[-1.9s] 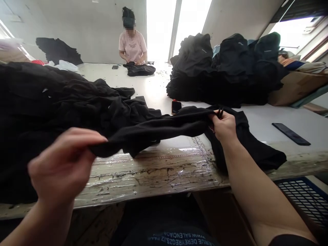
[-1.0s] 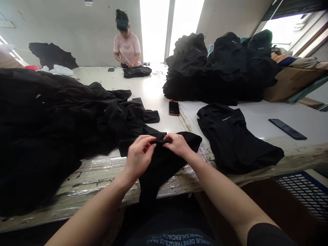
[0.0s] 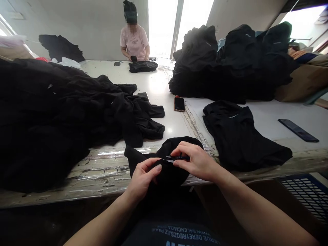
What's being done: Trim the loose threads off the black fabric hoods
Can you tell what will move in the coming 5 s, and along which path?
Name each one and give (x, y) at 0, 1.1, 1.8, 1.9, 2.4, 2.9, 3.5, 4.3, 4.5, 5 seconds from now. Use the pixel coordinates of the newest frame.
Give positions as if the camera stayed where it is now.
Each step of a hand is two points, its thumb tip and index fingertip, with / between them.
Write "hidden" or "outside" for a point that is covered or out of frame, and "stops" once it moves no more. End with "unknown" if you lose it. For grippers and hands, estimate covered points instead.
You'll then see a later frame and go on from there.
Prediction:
black fabric hood: (167, 171) (168, 166) (162, 164) (161, 163) (164, 165) (161, 169) (165, 150) (171, 143) (170, 143) (168, 146)
small black thread snips: (175, 159) (187, 133) (166, 147) (165, 144) hidden hidden (187, 131) (180, 148) (178, 154) (170, 173)
left hand: (162, 165)/(164, 160) (159, 162)/(164, 160) (158, 138)/(155, 145) (159, 138)/(156, 145) (144, 142)/(147, 158) (126, 156)/(126, 156) (130, 151)/(131, 153) (157, 164)/(158, 160) (158, 167)/(159, 161) (151, 166)/(153, 165)
right hand: (175, 163)/(172, 159) (182, 136)/(182, 134) (166, 148)/(166, 147) (165, 147)/(165, 146) (170, 139)/(170, 142) (177, 147)/(177, 143) (183, 133)/(185, 130) (163, 166)/(160, 164) (163, 165)/(161, 162) (161, 176)/(159, 167)

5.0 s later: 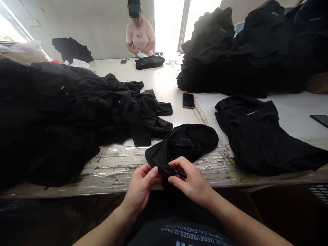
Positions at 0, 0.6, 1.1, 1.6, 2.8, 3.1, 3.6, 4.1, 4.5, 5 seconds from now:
black fabric hood: (177, 147) (180, 146) (179, 147) (178, 147) (177, 148) (178, 146) (174, 145) (177, 146) (176, 150) (168, 144)
small black thread snips: (179, 175) (176, 173) (180, 173) (176, 173) hidden hidden hidden hidden (222, 128) hidden
left hand: (159, 167)/(161, 166) (168, 172)/(169, 171) (169, 174)/(170, 172) (171, 176)/(171, 174) (168, 176)/(169, 172) (166, 172)/(167, 172) (163, 168)/(165, 169) (161, 169)/(160, 170) (149, 154)/(155, 154) (139, 131)/(144, 131)
right hand: (170, 178)/(168, 168) (172, 174)/(171, 173) (174, 173)/(173, 175) (172, 175)/(170, 173) (170, 173)/(170, 174) (170, 173)/(169, 173) (174, 165)/(172, 163) (151, 189)/(153, 195) (207, 125)/(206, 126) (196, 134)/(195, 135)

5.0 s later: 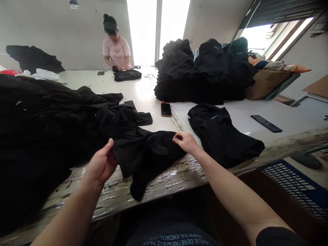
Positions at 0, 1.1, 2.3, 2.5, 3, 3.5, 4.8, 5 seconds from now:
black fabric hood: (149, 154) (153, 165) (152, 165) (153, 166) (153, 166) (153, 166) (154, 163) (155, 168)
small black thread snips: hidden (173, 162) hidden hidden hidden hidden (168, 203) (190, 133)
left hand: (118, 144)/(123, 144) (156, 165)/(155, 162) (158, 164)/(157, 164) (157, 164)/(157, 163) (157, 164)/(158, 164) (155, 165)/(158, 163) (154, 168)/(155, 166) (124, 161)/(122, 157)
right hand: (174, 141)/(173, 142) (172, 166)/(168, 161) (164, 165)/(159, 161) (164, 164)/(158, 162) (165, 164)/(159, 162) (165, 164)/(159, 162) (169, 192)/(163, 183) (175, 142)/(175, 142)

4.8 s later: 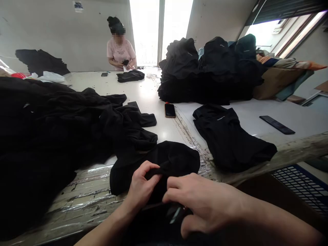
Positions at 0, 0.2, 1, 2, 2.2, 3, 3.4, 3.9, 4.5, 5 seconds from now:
black fabric hood: (159, 167) (160, 173) (162, 165) (152, 149) (152, 148) (158, 152) (155, 159) (155, 156) (157, 154) (157, 167)
small black thread snips: (177, 213) (197, 136) hidden (173, 176) (171, 181) (175, 195) (169, 182) (161, 172) (169, 168) (176, 166)
left hand: (159, 173)/(160, 171) (129, 165)/(127, 160) (83, 112)/(84, 110) (157, 174)/(155, 178) (157, 175)/(155, 178) (136, 152)/(143, 156) (141, 159)/(143, 163) (146, 165)/(150, 166) (150, 164)/(153, 169) (146, 165)/(148, 162)
right hand: (177, 201)/(170, 191) (181, 145)/(181, 144) unknown

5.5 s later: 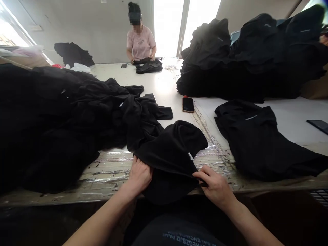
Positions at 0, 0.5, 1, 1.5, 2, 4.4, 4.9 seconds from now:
black fabric hood: (169, 161) (169, 162) (170, 158) (169, 163) (170, 160) (141, 139) (157, 149)
small black thread snips: (202, 183) (201, 187) (191, 184) (186, 203) (185, 200) (220, 163) (197, 169)
left hand: (152, 165)/(154, 159) (151, 167)/(154, 158) (163, 171)/(164, 163) (145, 167)/(152, 169) (153, 173)/(153, 174) unknown
right hand: (205, 180)/(194, 177) (207, 182)/(193, 175) (191, 178)/(186, 176) (191, 194)/(182, 194) (188, 192)/(181, 193) (207, 161)/(208, 165) (193, 168)/(190, 163)

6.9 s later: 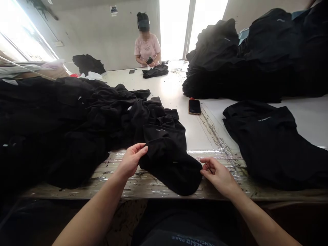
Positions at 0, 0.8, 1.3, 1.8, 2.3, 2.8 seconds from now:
black fabric hood: (169, 159) (168, 172) (168, 173) (164, 169) stops
small black thread snips: (209, 169) (188, 166) (180, 172) (172, 173) (175, 167) (170, 171)
left hand: (149, 146)/(150, 146) (165, 179)/(171, 174) (166, 182)/(172, 174) (163, 184)/(172, 176) (165, 181)/(169, 177) (166, 181)/(170, 175)
right hand: (202, 169)/(200, 162) (180, 169)/(178, 167) (185, 172)/(176, 167) (179, 172)/(170, 169) (182, 167)/(174, 166) (178, 170)/(168, 166)

